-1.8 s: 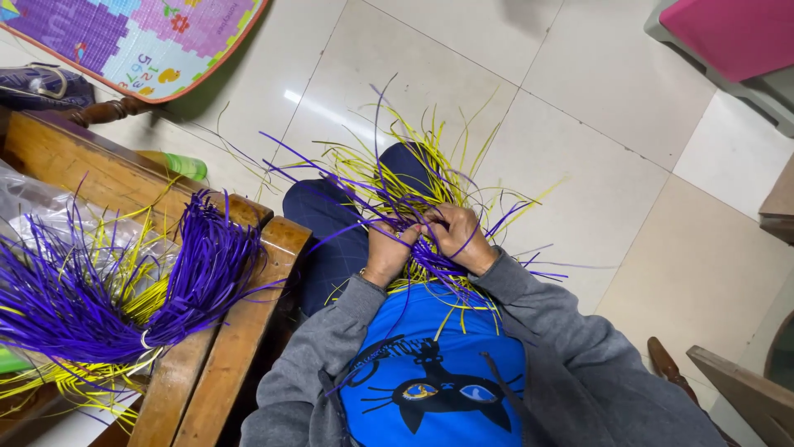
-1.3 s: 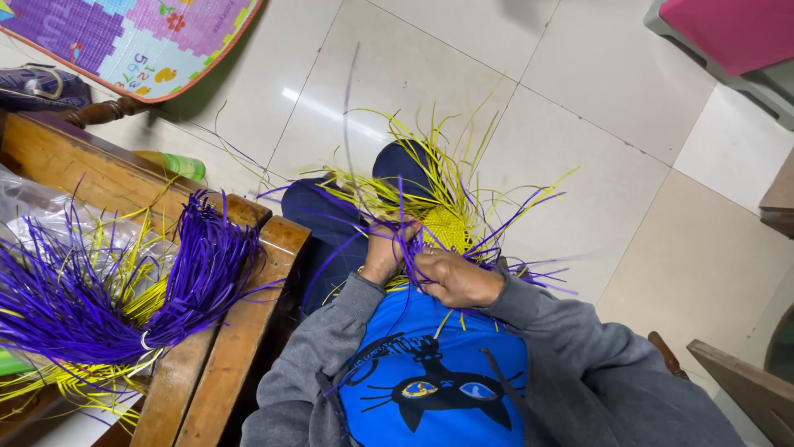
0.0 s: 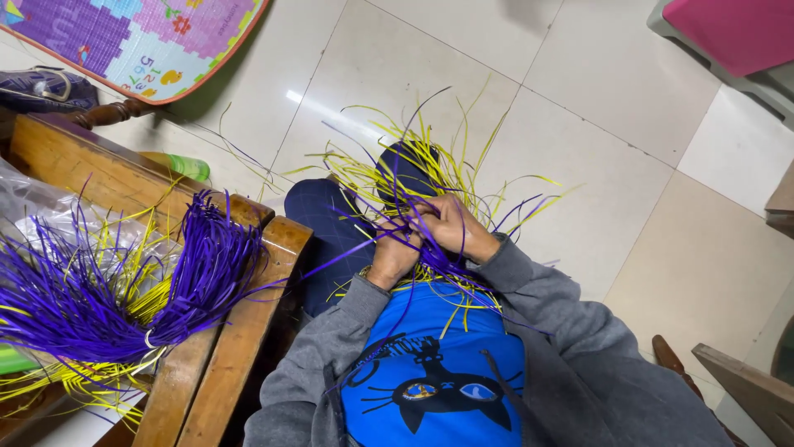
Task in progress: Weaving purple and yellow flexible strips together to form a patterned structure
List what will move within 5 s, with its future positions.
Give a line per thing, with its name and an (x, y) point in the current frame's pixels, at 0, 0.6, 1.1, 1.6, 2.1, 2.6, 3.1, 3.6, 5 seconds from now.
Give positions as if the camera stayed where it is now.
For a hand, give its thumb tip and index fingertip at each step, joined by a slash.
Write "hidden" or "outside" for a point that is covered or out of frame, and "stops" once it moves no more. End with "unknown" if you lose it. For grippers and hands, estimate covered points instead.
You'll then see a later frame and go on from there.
left hand: (427, 224)/(424, 218) (422, 227)/(421, 219) (421, 220)/(422, 224) (419, 214)/(421, 219) (417, 216)/(414, 227) (420, 214)/(422, 222) (418, 222)/(418, 228) (427, 215)/(422, 215) (411, 211)/(409, 217)
right hand: (422, 221)/(420, 233) (421, 225)/(419, 221) (413, 288)/(410, 232) (529, 175)/(515, 166) (386, 284)/(390, 275) (424, 233)/(423, 232) (423, 223)/(423, 224) (505, 203)/(495, 178) (416, 217)/(417, 212)

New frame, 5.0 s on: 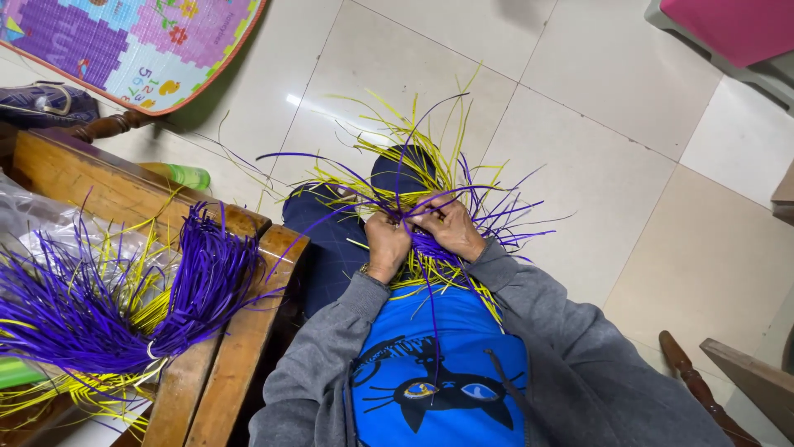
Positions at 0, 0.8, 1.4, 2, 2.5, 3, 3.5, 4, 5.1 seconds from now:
left hand: (409, 214)/(408, 221) (284, 113)/(230, 105) (414, 211)/(412, 214) (426, 205)/(411, 215) (306, 268)/(300, 265) (405, 215)/(407, 207) (427, 204)/(423, 206) (389, 217)/(383, 213) (419, 206)/(415, 203)
right hand: (414, 221)/(415, 215) (412, 217)/(410, 215) (423, 213)/(416, 196) (424, 201)/(424, 199) stops

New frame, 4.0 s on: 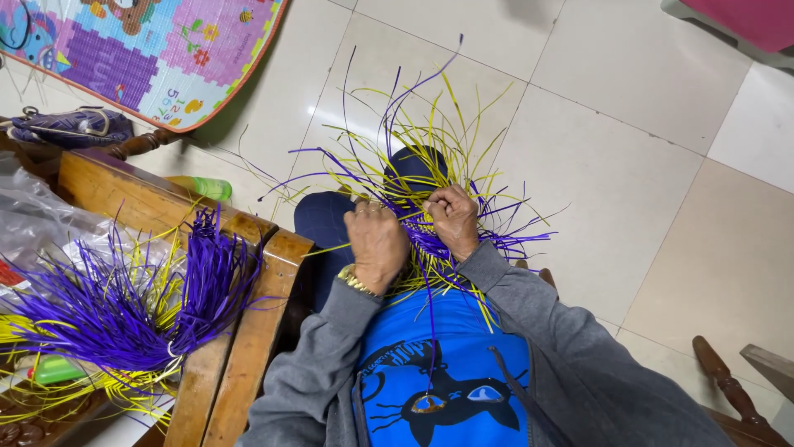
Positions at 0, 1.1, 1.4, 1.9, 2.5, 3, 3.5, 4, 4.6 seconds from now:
purple and yellow woven piece with loose strips: (427, 226) (433, 228) (433, 228) (430, 226) (425, 226) (428, 228) (427, 230) (434, 232) (439, 238)
left hand: (393, 221)/(388, 218) (424, 210)/(420, 208) (436, 208)/(423, 213) (407, 223)/(404, 222) (400, 233)/(389, 226) (404, 224)/(407, 230) (408, 222)/(408, 229) (414, 228)/(417, 230) (424, 229)/(420, 235)
right hand: (428, 203)/(430, 203) (432, 203)/(430, 205) (434, 203)/(432, 205) (430, 202)/(433, 204) (426, 204)/(429, 205) (432, 214)/(429, 213) (429, 220)/(427, 214) (433, 238)/(439, 253) (427, 207)/(424, 214)

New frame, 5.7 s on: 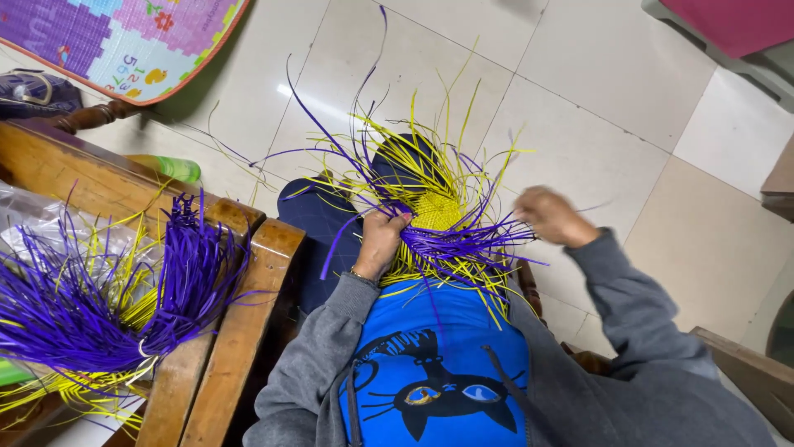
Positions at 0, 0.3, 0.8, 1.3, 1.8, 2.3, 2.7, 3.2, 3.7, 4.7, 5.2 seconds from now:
left hand: (411, 219)/(415, 220) (410, 219)/(413, 219) (411, 217)/(414, 215) (411, 220)/(414, 220) (413, 220)/(420, 216) (412, 219)/(417, 224) (414, 216)/(417, 224) (418, 215)/(421, 220) (414, 222)/(417, 232) (422, 219)/(419, 227) (422, 207)/(418, 217)
right hand: (520, 216)/(519, 214) (502, 203)/(501, 190) (430, 241)/(422, 244) (519, 201)/(530, 187) (414, 218)/(413, 211) (426, 224)/(418, 224) (420, 207)/(419, 209) (420, 218)/(415, 217) (433, 208)/(429, 211) (430, 232)/(422, 232) (462, 258)/(466, 286)

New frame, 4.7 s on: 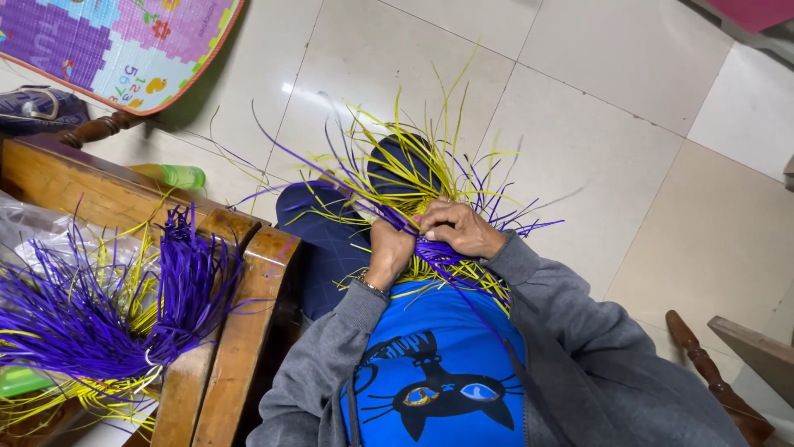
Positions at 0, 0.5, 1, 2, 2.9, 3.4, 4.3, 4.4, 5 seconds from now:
left hand: (417, 218)/(415, 226) (417, 206)/(413, 216) (410, 225)/(417, 219) (402, 231)/(409, 236) stops
right hand: (425, 232)/(418, 232) (456, 258)/(462, 285) (419, 220)/(395, 215) (423, 231)/(423, 226) (400, 220)/(396, 216) (408, 235)/(394, 236) (408, 207)/(404, 207) (410, 211)/(411, 208) (401, 234)/(396, 229)

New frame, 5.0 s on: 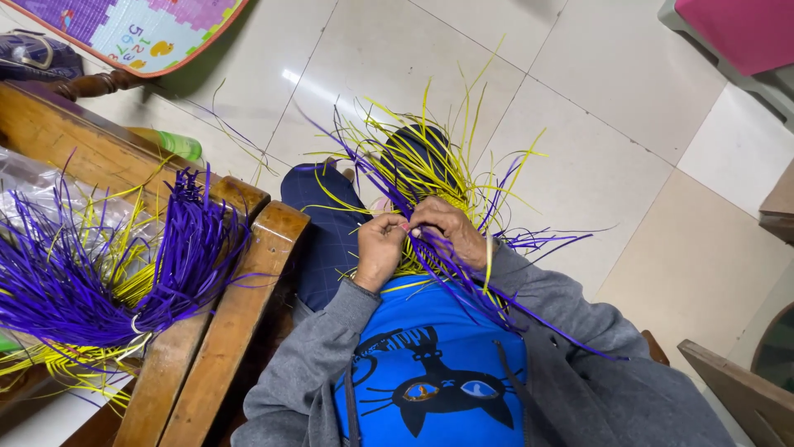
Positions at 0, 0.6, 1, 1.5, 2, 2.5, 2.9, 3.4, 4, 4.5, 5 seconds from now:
right hand: (412, 231)/(407, 226) (412, 232)/(407, 227) (420, 208)/(415, 202) (419, 217)/(413, 212) (418, 208)/(412, 208) (407, 229)/(402, 229) (423, 219)/(419, 211) (413, 213)/(410, 211) (424, 221)/(420, 217) (427, 212)/(426, 210) (423, 218)/(411, 211)

